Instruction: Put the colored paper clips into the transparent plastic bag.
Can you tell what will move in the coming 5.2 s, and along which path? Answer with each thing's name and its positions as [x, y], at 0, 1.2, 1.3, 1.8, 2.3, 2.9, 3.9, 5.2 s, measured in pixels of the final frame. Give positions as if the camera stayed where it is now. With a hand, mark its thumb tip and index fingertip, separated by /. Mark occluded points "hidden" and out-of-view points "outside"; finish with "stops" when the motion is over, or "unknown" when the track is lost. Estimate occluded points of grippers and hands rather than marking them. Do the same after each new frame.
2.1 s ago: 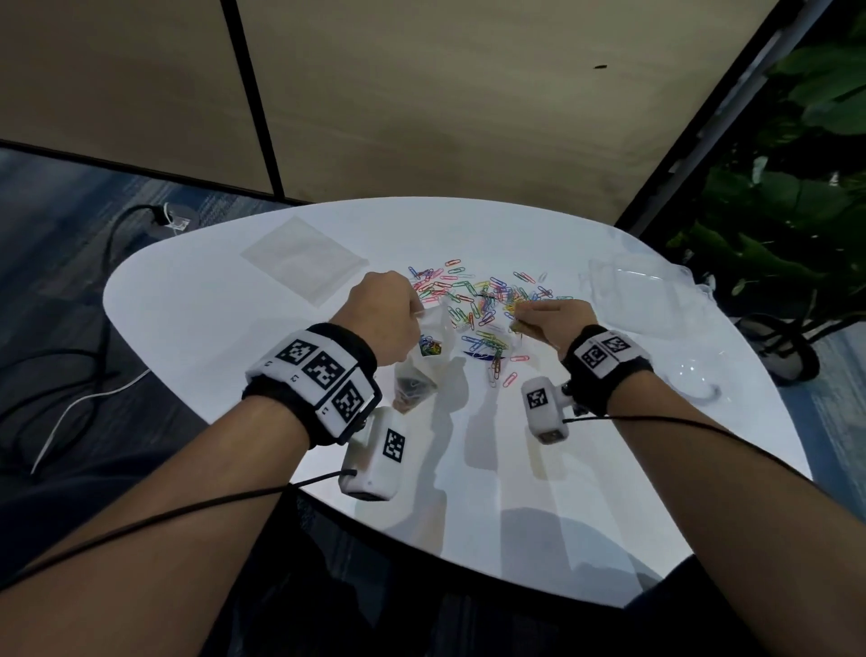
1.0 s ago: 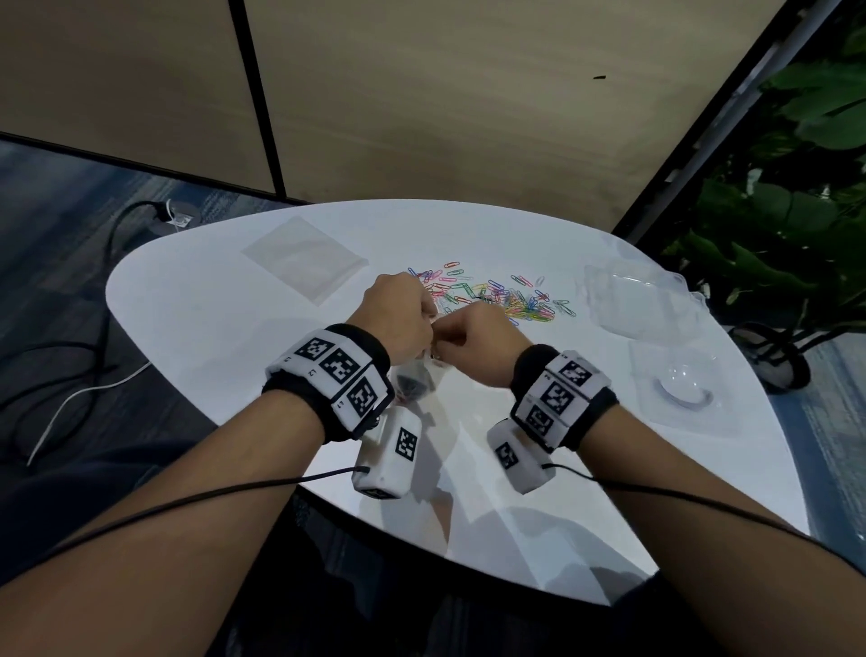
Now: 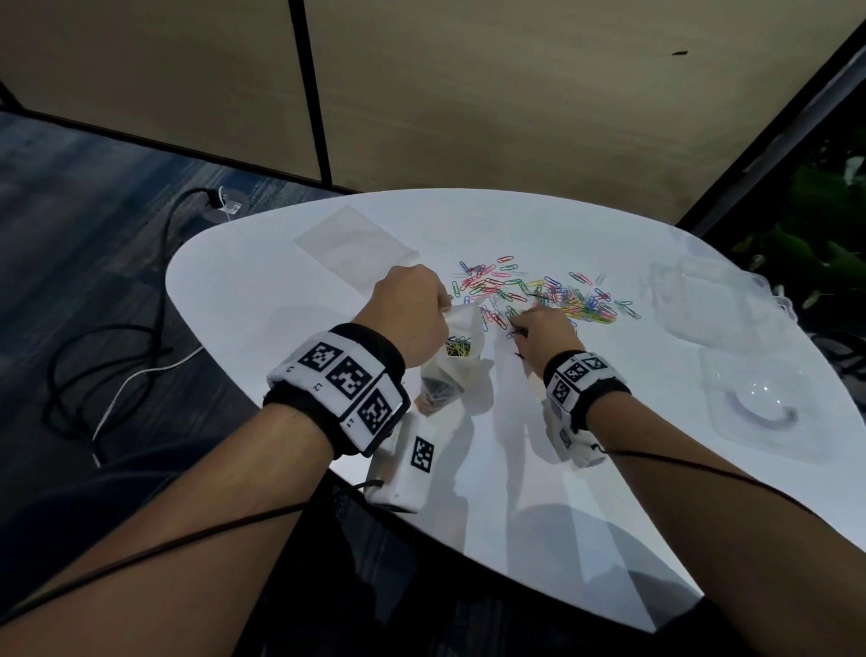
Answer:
transparent plastic bag: [452, 359] [459, 354] [449, 354] [399, 350] [403, 351] [425, 356] [387, 343] [418, 356]
colored paper clips: [532, 297] [532, 297] [532, 297] [532, 297] [532, 297] [532, 297] [480, 299] [548, 295]
left hand: [428, 310]/[449, 310] [434, 306]/[455, 306] [422, 305]/[442, 307] [358, 300]/[377, 303] [366, 301]/[388, 306] [402, 307]/[422, 312] [355, 293]/[376, 292] [407, 307]/[426, 305]
right hand: [527, 333]/[518, 333] [526, 308]/[524, 292] [551, 359]/[567, 317] [500, 332]/[507, 305] [516, 324]/[508, 330] [446, 304]/[437, 300] [470, 275]/[468, 271] [443, 308]/[441, 299]

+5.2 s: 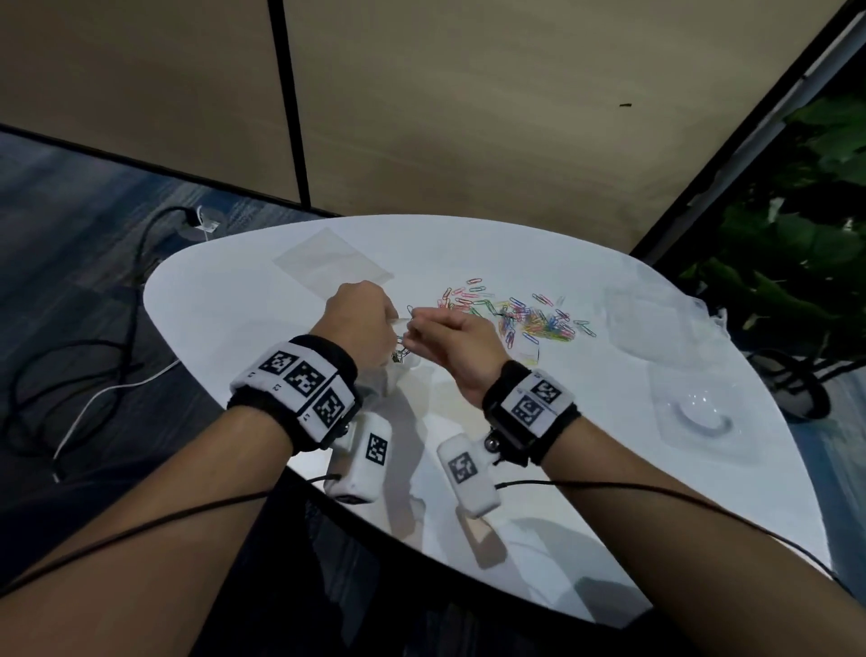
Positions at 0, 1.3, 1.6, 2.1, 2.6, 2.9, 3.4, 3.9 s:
transparent plastic bag: [391, 368] [369, 359] [378, 359] [399, 365] [458, 357] [469, 355] [463, 337] [457, 340]
colored paper clips: [517, 316] [517, 316] [511, 311] [504, 316] [571, 316] [571, 316] [571, 316] [532, 320]
left hand: [381, 324]/[398, 322] [344, 313]/[363, 313] [360, 316]/[378, 320] [392, 329]/[407, 336] [450, 318]/[462, 325] [468, 311]/[478, 315] [448, 289]/[461, 296] [447, 298]/[461, 305]
right hand: [414, 325]/[412, 317] [453, 380]/[444, 346] [487, 362]/[482, 337] [523, 343]/[519, 345] [491, 306]/[485, 302] [479, 332]/[478, 334] [562, 319]/[566, 309] [560, 334]/[551, 342]

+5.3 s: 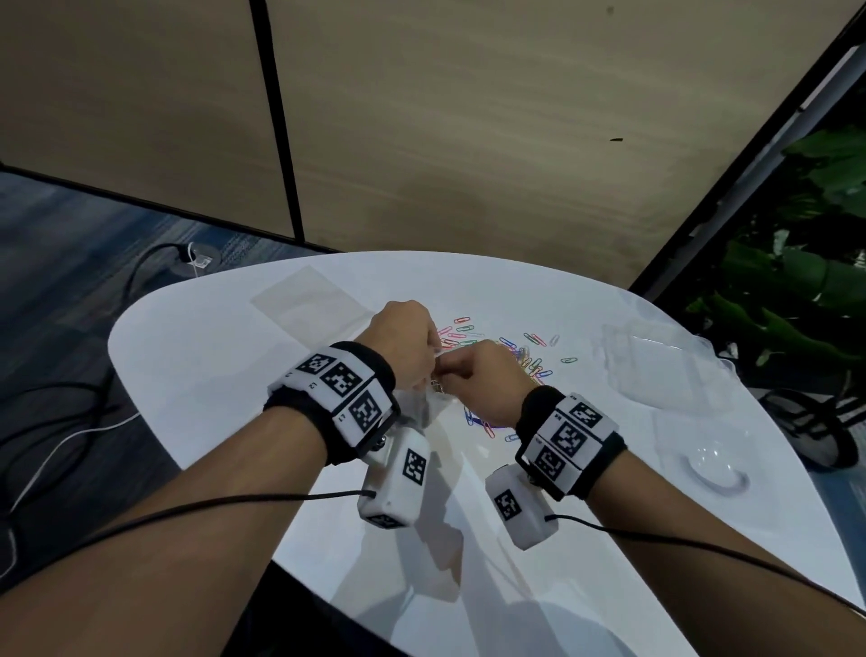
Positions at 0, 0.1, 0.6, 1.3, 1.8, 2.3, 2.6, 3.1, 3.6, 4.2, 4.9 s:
transparent plastic bag: [424, 396] [432, 384] [427, 382] [434, 388] [421, 398] [429, 388] [419, 382] [421, 386] [429, 386] [430, 389] [369, 370]
colored paper clips: [503, 352] [503, 352] [499, 359] [498, 371] [498, 371] [498, 371] [498, 371] [484, 364] [492, 368] [471, 375] [471, 375]
left hand: [427, 346]/[439, 351] [418, 341]/[431, 346] [410, 343]/[422, 345] [419, 347]/[433, 349] [427, 347]/[437, 351] [418, 345]/[426, 351] [401, 343]/[411, 350] [405, 346]/[412, 344] [411, 355]/[415, 347] [422, 341]/[429, 347] [345, 331]/[361, 330]
right hand: [451, 374]/[427, 383] [476, 347]/[446, 345] [530, 425]/[497, 386] [511, 343]/[509, 335] [442, 378]/[433, 368] [503, 352]/[501, 350] [525, 446]/[561, 409] [513, 363]/[517, 336] [515, 365]/[521, 367] [450, 366]/[440, 353] [528, 331]/[539, 329]

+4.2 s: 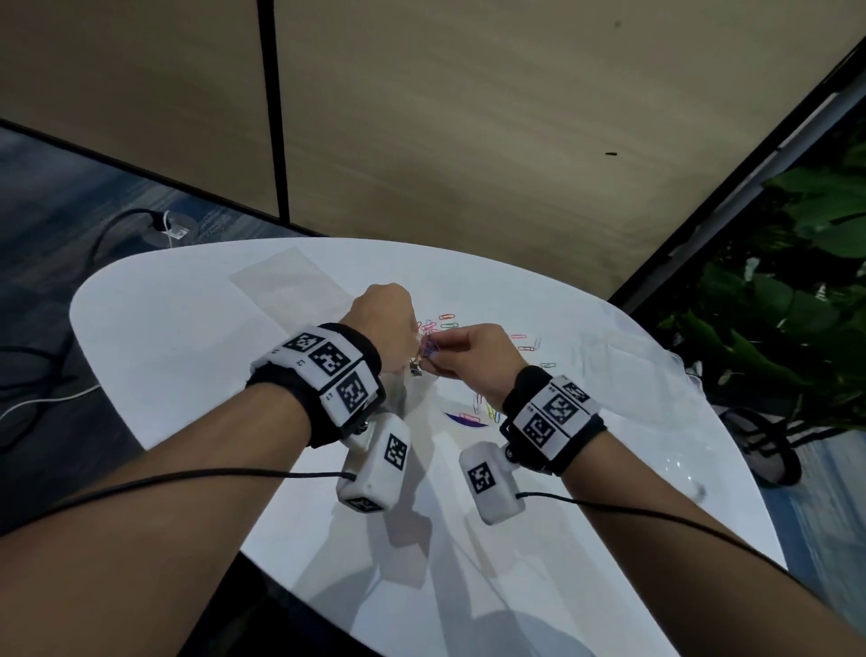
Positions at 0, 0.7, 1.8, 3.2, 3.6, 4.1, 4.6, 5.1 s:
transparent plastic bag: [413, 383] [352, 359] [351, 363] [369, 366] [376, 371] [378, 367] [384, 376] [381, 379]
colored paper clips: [476, 393] [476, 393] [476, 393] [476, 393] [407, 360] [420, 367] stops
left hand: [409, 334]/[416, 341] [331, 317]/[347, 318] [332, 319]/[348, 326] [360, 314]/[371, 320] [366, 321]/[380, 330] [368, 323]/[376, 329] [384, 330]/[382, 331] [379, 325]/[387, 329]
right hand: [434, 361]/[425, 347] [512, 333]/[521, 332] [424, 327]/[422, 315] [442, 332]/[448, 317] [434, 380]/[435, 388] [470, 338]/[472, 331] [391, 353]/[381, 352] [400, 365]/[388, 376]

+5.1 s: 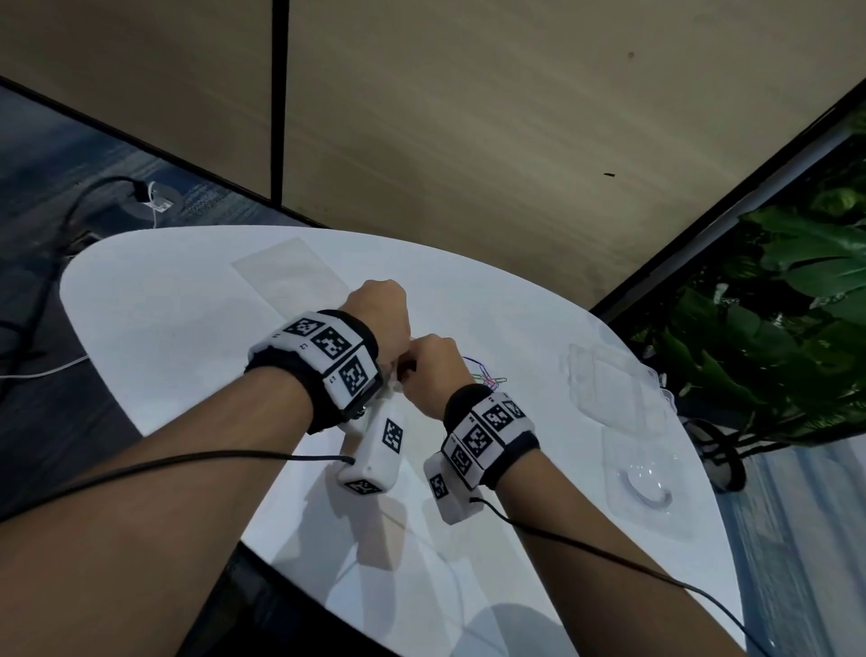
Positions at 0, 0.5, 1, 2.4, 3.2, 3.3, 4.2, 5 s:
transparent plastic bag: [394, 381] [377, 363] [380, 369] [389, 368] [391, 371] [392, 371] [392, 380] [398, 380]
colored paper clips: [487, 379] [487, 379] [426, 378] [463, 401] [475, 411] [476, 414] [399, 372] [393, 381]
left hand: [396, 329]/[401, 332] [359, 323]/[365, 324] [359, 330]/[367, 327] [371, 324]/[378, 323] [373, 330]/[381, 328] [374, 330]/[381, 330] [394, 333]/[397, 332] [389, 334]/[392, 331]
right hand: [412, 368]/[398, 378] [490, 394]/[493, 394] [440, 402]/[433, 396] [460, 329]/[443, 321] [473, 428]/[466, 417] [476, 425]/[472, 429] [407, 367]/[393, 353] [472, 450]/[451, 415]

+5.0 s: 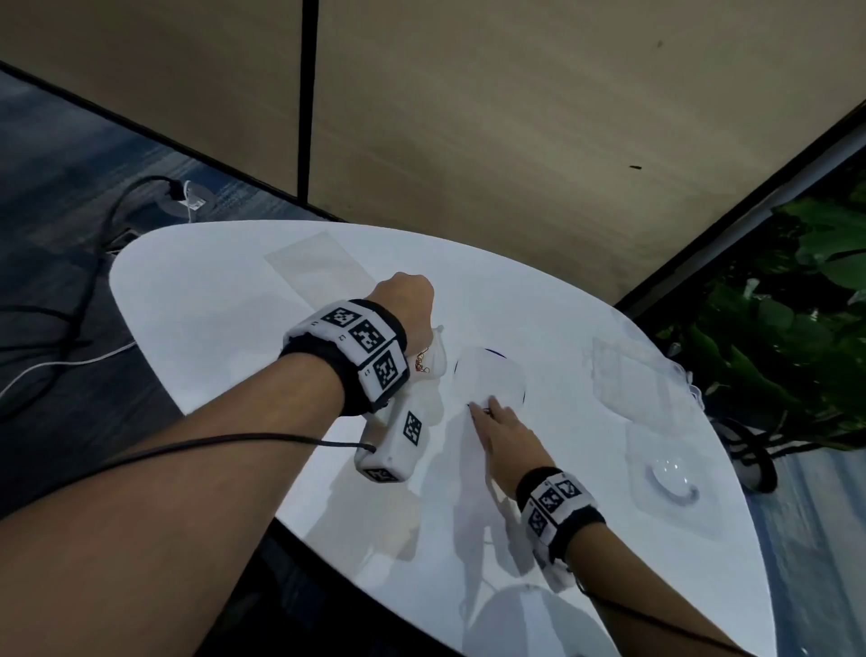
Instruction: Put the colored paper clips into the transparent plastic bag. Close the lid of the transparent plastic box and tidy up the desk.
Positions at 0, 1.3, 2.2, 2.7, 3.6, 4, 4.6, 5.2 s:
transparent plastic bag: [425, 367] [452, 391] [454, 390] [454, 390] [452, 399] [454, 401] [461, 391] [454, 373]
colored paper clips: [422, 366] [463, 389] [460, 389] [458, 390] [452, 405] [452, 404] [459, 398] [449, 382]
left hand: [417, 322]/[419, 320] [460, 357]/[465, 364] [452, 347]/[464, 360] [451, 336]/[466, 358] [472, 355]/[462, 357] [474, 359]/[467, 359] [441, 334]/[431, 336] [360, 327]/[367, 328]
right hand: [495, 440]/[474, 405] [471, 375]/[472, 368] [497, 460]/[497, 455] [489, 389]/[480, 366] [499, 382]/[498, 390] [500, 384]/[502, 392] [514, 378]/[510, 384] [606, 425]/[605, 411]

